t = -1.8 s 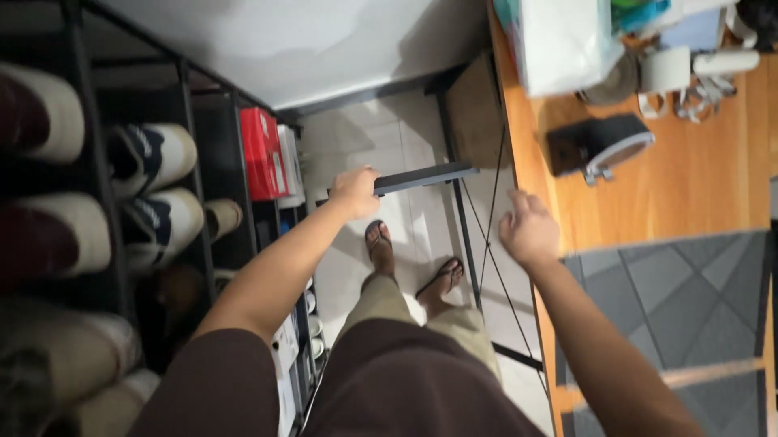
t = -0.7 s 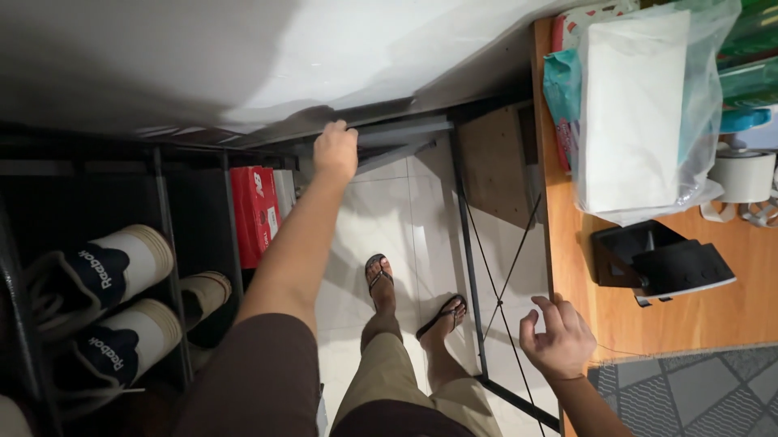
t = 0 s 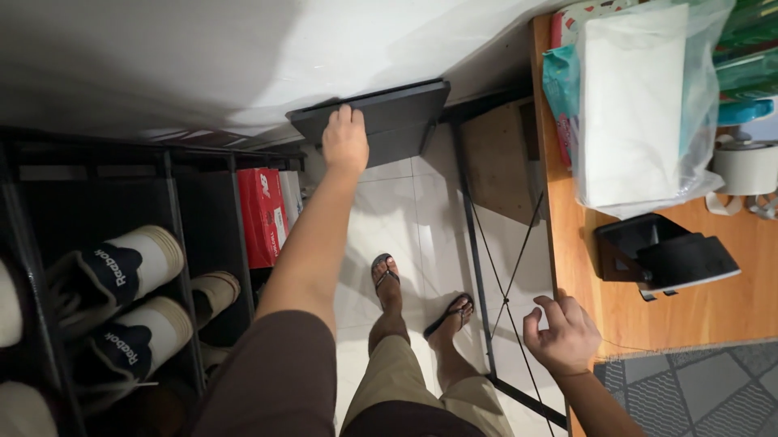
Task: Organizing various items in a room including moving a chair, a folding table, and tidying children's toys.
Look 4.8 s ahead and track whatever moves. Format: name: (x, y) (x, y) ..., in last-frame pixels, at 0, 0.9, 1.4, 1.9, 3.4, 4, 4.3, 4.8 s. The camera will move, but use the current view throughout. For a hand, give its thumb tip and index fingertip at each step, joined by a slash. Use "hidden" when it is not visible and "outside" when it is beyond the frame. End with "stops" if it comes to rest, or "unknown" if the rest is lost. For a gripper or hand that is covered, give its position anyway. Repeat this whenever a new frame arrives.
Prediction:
left hand: (357, 130)/(357, 118) outside outside outside outside outside outside outside
right hand: (540, 309)/(538, 301) outside outside outside outside outside outside outside

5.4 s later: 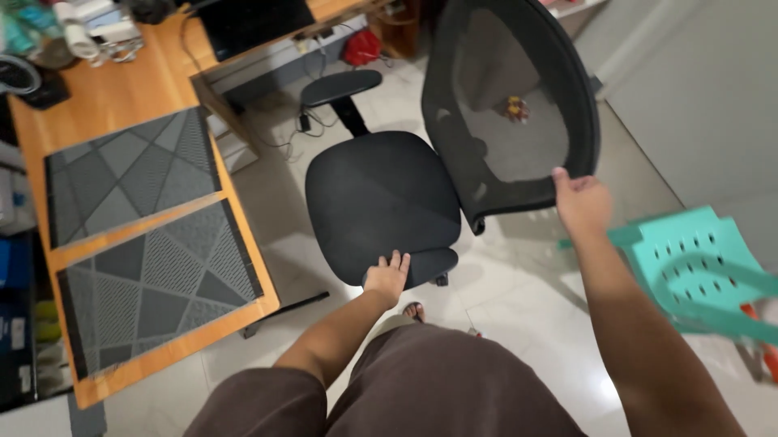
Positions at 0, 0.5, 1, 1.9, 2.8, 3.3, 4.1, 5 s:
black office chair: (419, 188) (404, 183) (398, 181) (367, 164) (334, 175) stops
small clear cup with red piece: (477, 330) (477, 330) (477, 330) (477, 330) (477, 330) (477, 330) (509, 322) (546, 243)
left hand: (394, 284)/(403, 251) (355, 271)/(376, 244) (443, 245)/(432, 224) (339, 230)/(303, 227) (518, 300)/(524, 296) (504, 303)/(507, 301) (504, 307)/(511, 300) (583, 241)/(589, 204)
right hand: (557, 172)/(572, 188) (554, 212)/(556, 207) (549, 182)/(566, 157) (434, 193)/(443, 155) (542, 356)/(533, 357) (499, 351)/(502, 348) (526, 316)/(522, 315) (604, 261)/(585, 255)

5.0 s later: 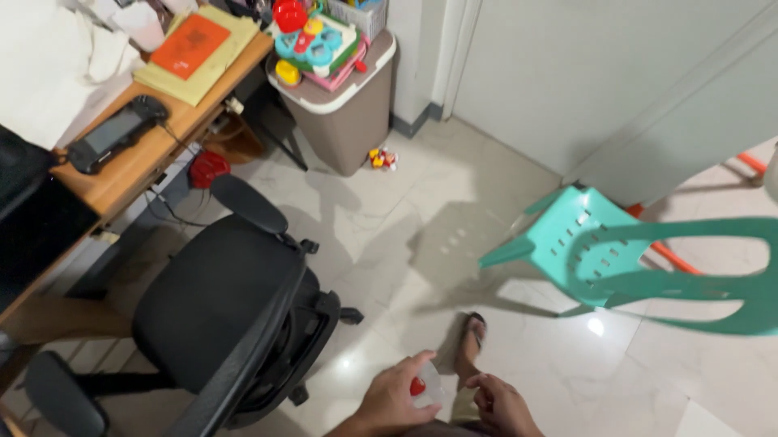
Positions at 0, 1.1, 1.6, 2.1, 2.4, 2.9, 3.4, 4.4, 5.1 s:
small clear cup with red piece: (423, 385) (409, 125) (368, 36) outside outside outside outside (339, 3) (329, 14)
left hand: (438, 411)/(431, 351) (420, 102)/(398, 99) (384, 9)/(349, 5) outside outside outside outside (301, 13)/(280, 15) (295, 21)/(283, 31)
right hand: (485, 380)/(466, 380) (444, 128)/(436, 123) (389, 18)/(382, 21) outside outside outside outside outside outside

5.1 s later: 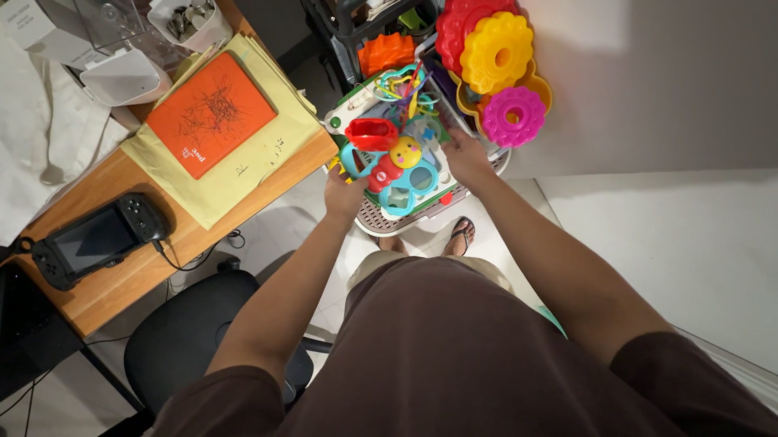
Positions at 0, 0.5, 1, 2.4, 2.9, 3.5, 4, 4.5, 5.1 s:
small clear cup with red piece: (422, 131) (422, 131) (422, 131) (422, 131) (422, 131) (422, 131) (422, 131) (428, 139) (398, 179)
red and yellow bee mascot toy: (432, 212) (432, 212) (432, 212) (423, 210) (460, 300) (524, 295) (517, 213) (483, 191) (443, 153)
left hand: (368, 180)/(346, 163) (366, 195)/(332, 182) (440, 293)/(430, 289) (410, 294)/(406, 291) (479, 320)/(444, 313) (537, 308)/(492, 286) (487, 213)/(466, 192) (447, 189)/(441, 164) (409, 231)/(406, 203)
right hand: (445, 144)/(450, 130) (472, 199)/(468, 188) (521, 234)/(517, 234) (423, 224)/(420, 218) (458, 287)/(458, 285) (544, 296)/(535, 282) (546, 235)/(544, 222) (507, 210)/(509, 196) (472, 165)/(481, 141)

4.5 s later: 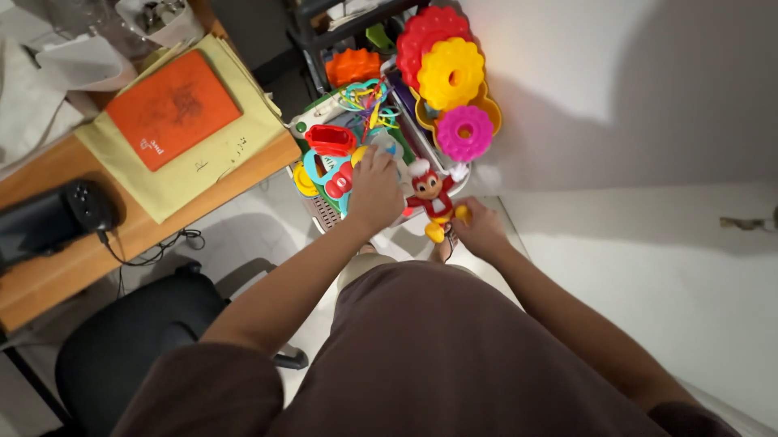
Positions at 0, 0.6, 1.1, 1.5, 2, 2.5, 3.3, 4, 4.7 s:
small clear cup with red piece: (387, 148) (352, 182) (376, 163) (401, 126) (414, 132) stops
red and yellow bee mascot toy: (434, 200) (398, 161) (405, 155) (405, 155) (405, 155) (405, 155) (405, 155) (405, 155) hidden
stack of toy boards with butterfly toy: (349, 158) (349, 158) (349, 158) (349, 158) (362, 160) stops
left hand: (397, 194)/(393, 170) (354, 230)/(352, 202) (375, 218)/(379, 186) (399, 174)/(403, 140) (340, 199)/(321, 181) (337, 194)/(318, 177) (332, 245)/(315, 237) (283, 310)/(267, 289) (129, 303)/(100, 274)
right hand: (454, 219)/(458, 206) (424, 174)/(433, 152) (438, 178)/(445, 174) (436, 190)/(442, 180) (422, 192)/(422, 179) (426, 192)/(424, 181) (422, 228)/(416, 227) (351, 233)/(347, 233) (220, 102)/(229, 73)

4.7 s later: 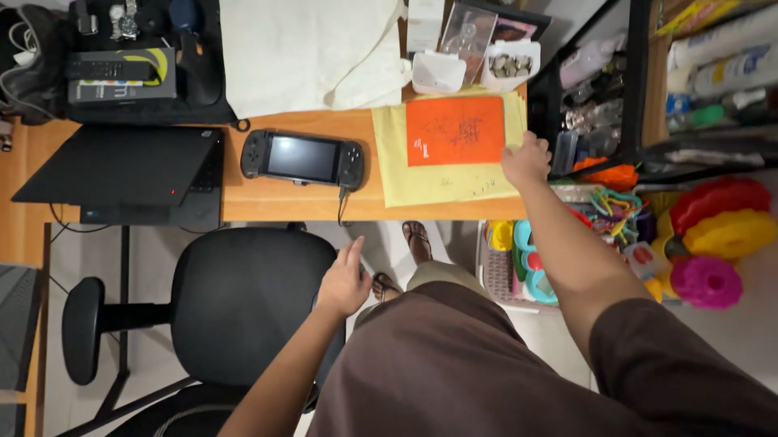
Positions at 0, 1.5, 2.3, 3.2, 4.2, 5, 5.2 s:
left hand: (365, 273)/(358, 237) (388, 216)/(383, 187) (335, 281)/(332, 272) outside outside outside outside
right hand: (504, 153)/(525, 135) (450, 100)/(444, 75) (379, 216)/(371, 212) (347, 431)/(351, 422) outside outside outside

